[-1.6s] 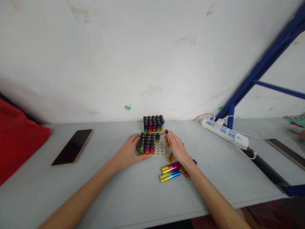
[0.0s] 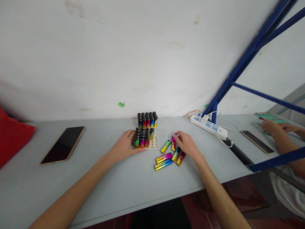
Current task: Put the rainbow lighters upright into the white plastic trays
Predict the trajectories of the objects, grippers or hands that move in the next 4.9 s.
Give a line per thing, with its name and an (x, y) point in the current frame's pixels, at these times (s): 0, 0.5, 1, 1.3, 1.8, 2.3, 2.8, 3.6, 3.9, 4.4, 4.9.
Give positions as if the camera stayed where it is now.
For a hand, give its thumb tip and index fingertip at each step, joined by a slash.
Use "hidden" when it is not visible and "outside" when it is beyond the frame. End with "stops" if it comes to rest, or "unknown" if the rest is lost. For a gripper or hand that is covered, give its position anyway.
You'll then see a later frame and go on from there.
pink and gold lighter: (173, 144) (174, 129) (167, 131) (166, 134) (164, 135) (161, 135) (155, 136) (152, 135) stops
blue and gold lighter: (176, 155) (176, 155) (176, 155) (176, 155) (176, 155) (176, 155) (176, 155) (176, 155) (176, 155) (178, 155) (178, 139)
right hand: (173, 136)/(173, 136) (168, 123)/(170, 125) (160, 125)/(165, 137) (158, 131)/(164, 140) (156, 133)/(163, 140) (156, 131)/(160, 139) (152, 138)/(155, 140) (183, 142)/(183, 145) (187, 147)/(186, 146) (184, 153)/(181, 151) (180, 137)/(180, 135)

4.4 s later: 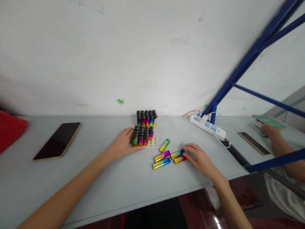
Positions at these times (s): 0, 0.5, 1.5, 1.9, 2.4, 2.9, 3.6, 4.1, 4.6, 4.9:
blue and gold lighter: (177, 154) (178, 138) (161, 136) (157, 136) (154, 138) (150, 138) stops
green and gold lighter: (164, 145) (164, 145) (164, 145) (164, 145) (164, 145) (164, 145) (165, 139) (165, 129) (165, 133) (161, 133)
right hand: (182, 153)/(179, 150) (179, 136)/(179, 134) (152, 133)/(158, 141) (153, 132)/(159, 140) (150, 139)/(154, 142) (157, 133)/(159, 137) (165, 140)/(166, 137) (160, 123)/(160, 129) (156, 130)/(162, 138) (156, 130)/(159, 137)

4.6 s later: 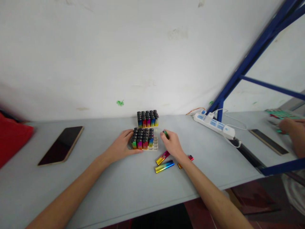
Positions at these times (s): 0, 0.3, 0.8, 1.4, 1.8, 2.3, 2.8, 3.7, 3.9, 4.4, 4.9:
green and gold lighter: (166, 135) (162, 135) (153, 144) (151, 144) stops
pink and gold lighter: (163, 157) (163, 157) (163, 157) (163, 157) (169, 127) (163, 131) (164, 131) (161, 130) (160, 131) (157, 133) (156, 134)
right hand: (157, 131)/(165, 140) (158, 131)/(161, 139) (147, 146)/(155, 149) (164, 157)/(165, 153) (168, 122)/(169, 124) (154, 127)/(162, 138) (156, 127)/(160, 135) (154, 129)/(160, 136) (155, 127)/(160, 135) (154, 135)/(156, 137) (154, 136)/(157, 136)

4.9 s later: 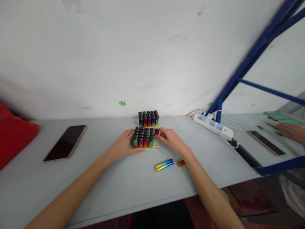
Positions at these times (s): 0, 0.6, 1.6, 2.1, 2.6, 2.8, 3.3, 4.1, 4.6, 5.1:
blue and gold lighter: (164, 165) (166, 147) (167, 131) (166, 131) (162, 133) (160, 133) (157, 134) stops
red and gold lighter: (182, 163) (182, 163) (182, 163) (182, 163) (182, 163) (182, 163) (182, 163) (181, 143) (170, 128) (169, 126)
right hand: (155, 135)/(158, 136) (164, 148)/(167, 145) (160, 127)/(166, 135) (158, 127)/(163, 135) (156, 127)/(165, 134) (154, 131)/(163, 137) (154, 137)/(164, 142) (174, 139)/(177, 143) (163, 123)/(172, 134) (161, 125)/(166, 135)

